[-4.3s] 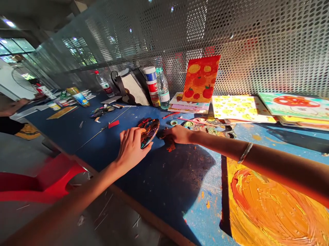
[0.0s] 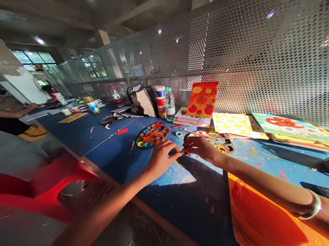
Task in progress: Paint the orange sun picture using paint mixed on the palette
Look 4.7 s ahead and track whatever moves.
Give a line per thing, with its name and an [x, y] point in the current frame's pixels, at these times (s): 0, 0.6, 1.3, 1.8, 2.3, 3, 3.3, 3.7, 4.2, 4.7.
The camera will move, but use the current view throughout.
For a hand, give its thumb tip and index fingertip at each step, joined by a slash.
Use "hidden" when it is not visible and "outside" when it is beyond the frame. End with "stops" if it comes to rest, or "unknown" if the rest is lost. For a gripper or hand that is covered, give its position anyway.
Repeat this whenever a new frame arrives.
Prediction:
orange sun painting: [270, 215] [270, 215] [270, 215] [270, 215] [261, 210] [250, 204] stops
crumpled paint-stained tissue: [180, 153] [125, 208] hidden hidden hidden hidden hidden hidden hidden hidden
small round paint cap: [179, 134] [179, 134] [179, 134] [179, 134] [179, 134] [179, 134] [179, 134] [179, 132] [175, 124] hidden
left hand: [179, 153]/[178, 154] [129, 215]/[125, 212] [164, 207]/[161, 200] outside unknown
right hand: [183, 152]/[184, 149] [183, 200]/[181, 173] outside outside/[270, 218] outside/[327, 201] [288, 182]/[279, 167] unknown

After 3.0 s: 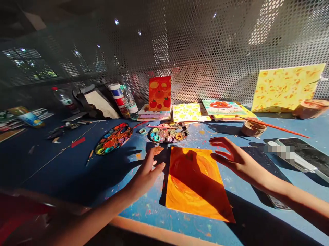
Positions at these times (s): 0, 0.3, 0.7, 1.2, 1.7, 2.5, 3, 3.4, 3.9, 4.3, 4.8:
oval palette with multicolored wells: [168, 133] [168, 133] [168, 134] [167, 134] [167, 134] [167, 135] [158, 137] [153, 135] stops
pink paintbrush: hidden hidden hidden hidden hidden hidden hidden [152, 130] [147, 130] [137, 124] [144, 135]
small round paint cap: [143, 131] [143, 131] [143, 132] [139, 124] hidden hidden hidden hidden hidden hidden hidden
left hand: [163, 161]/[163, 151] [143, 146]/[141, 139] [141, 138]/[140, 126] [139, 127]/[137, 117] [137, 120]/[135, 117] [154, 132]/[151, 125] [145, 132]/[142, 125] [141, 128]/[140, 124] [132, 127]/[133, 129] [115, 129]/[118, 132] [128, 151]/[130, 152]

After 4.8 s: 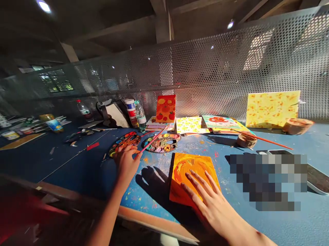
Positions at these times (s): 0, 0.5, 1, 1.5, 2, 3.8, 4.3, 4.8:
orange sun painting: [193, 178] [195, 165] stops
pink paintbrush: [153, 140] [165, 150] [186, 156] [162, 141] [156, 136] [156, 140] hidden hidden
left hand: [140, 153]/[141, 154] [155, 164]/[157, 165] [174, 169]/[178, 171] [153, 148]/[154, 150] [146, 141]/[145, 143] [145, 142]/[144, 144] unknown
right hand: [194, 202]/[180, 184] [193, 181]/[183, 169] [198, 171]/[187, 154] [213, 169]/[201, 161] [250, 149]/[241, 149] [279, 138]/[276, 140] [257, 143]/[258, 150] [254, 144]/[248, 145]

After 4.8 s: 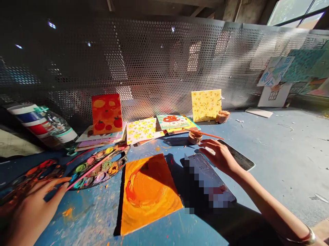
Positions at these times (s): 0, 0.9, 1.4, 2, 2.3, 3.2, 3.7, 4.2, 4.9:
orange-red paintbrush: [206, 134] [206, 134] [206, 134] [206, 134] [201, 133] [204, 124] [189, 133] [140, 152] [124, 145]
right hand: [201, 147]/[198, 149] [228, 150]/[230, 138] [222, 152]/[221, 139] [213, 137]/[210, 133] [208, 137]/[207, 137] [208, 130]/[206, 128] [174, 143]/[174, 141] [114, 162]/[121, 160] [98, 156]/[109, 155]

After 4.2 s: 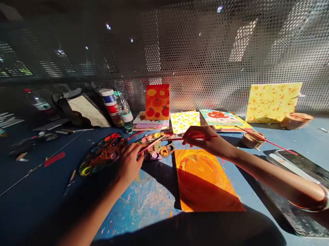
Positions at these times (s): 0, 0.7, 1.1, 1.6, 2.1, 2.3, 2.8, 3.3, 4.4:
pink paintbrush: [151, 144] [146, 146] [144, 146] [142, 144] [141, 143] [140, 141] [138, 138] [130, 141] [89, 166]
orange-red paintbrush: [193, 138] [169, 130] [161, 135] [160, 135] [165, 137] [165, 138] [157, 151] [137, 167] hidden
left hand: [141, 152]/[145, 146] [137, 154]/[137, 156] [138, 153]/[137, 157] [135, 150]/[135, 152] [133, 149]/[134, 150] [132, 148]/[133, 149] [130, 146]/[131, 147] [116, 154]/[120, 156] [121, 158]/[124, 157]
right hand: [183, 141]/[185, 141] [162, 133]/[168, 135] [157, 138]/[161, 139] [157, 137]/[160, 139] [161, 139]/[163, 141] [164, 140]/[163, 142] [154, 155]/[155, 158] [136, 161]/[134, 163] [173, 143]/[170, 136]

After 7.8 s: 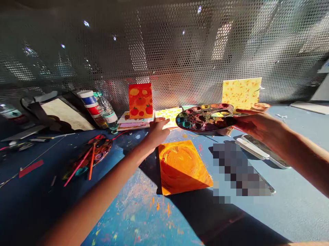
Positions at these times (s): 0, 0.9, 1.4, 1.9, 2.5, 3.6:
oval palette with multicolored wells: [207, 118] [264, 108] [260, 108] [259, 103] [257, 101] [255, 99]
left hand: [167, 132]/[171, 120] [174, 139]/[181, 126] [173, 139]/[181, 126] [172, 141]/[180, 126] [169, 142]/[178, 127] [165, 142]/[173, 128]
right hand: [235, 118]/[233, 109] [293, 114]/[305, 101] [282, 115]/[298, 105] [278, 112]/[294, 103] [275, 110]/[289, 104] [275, 111]/[285, 103]

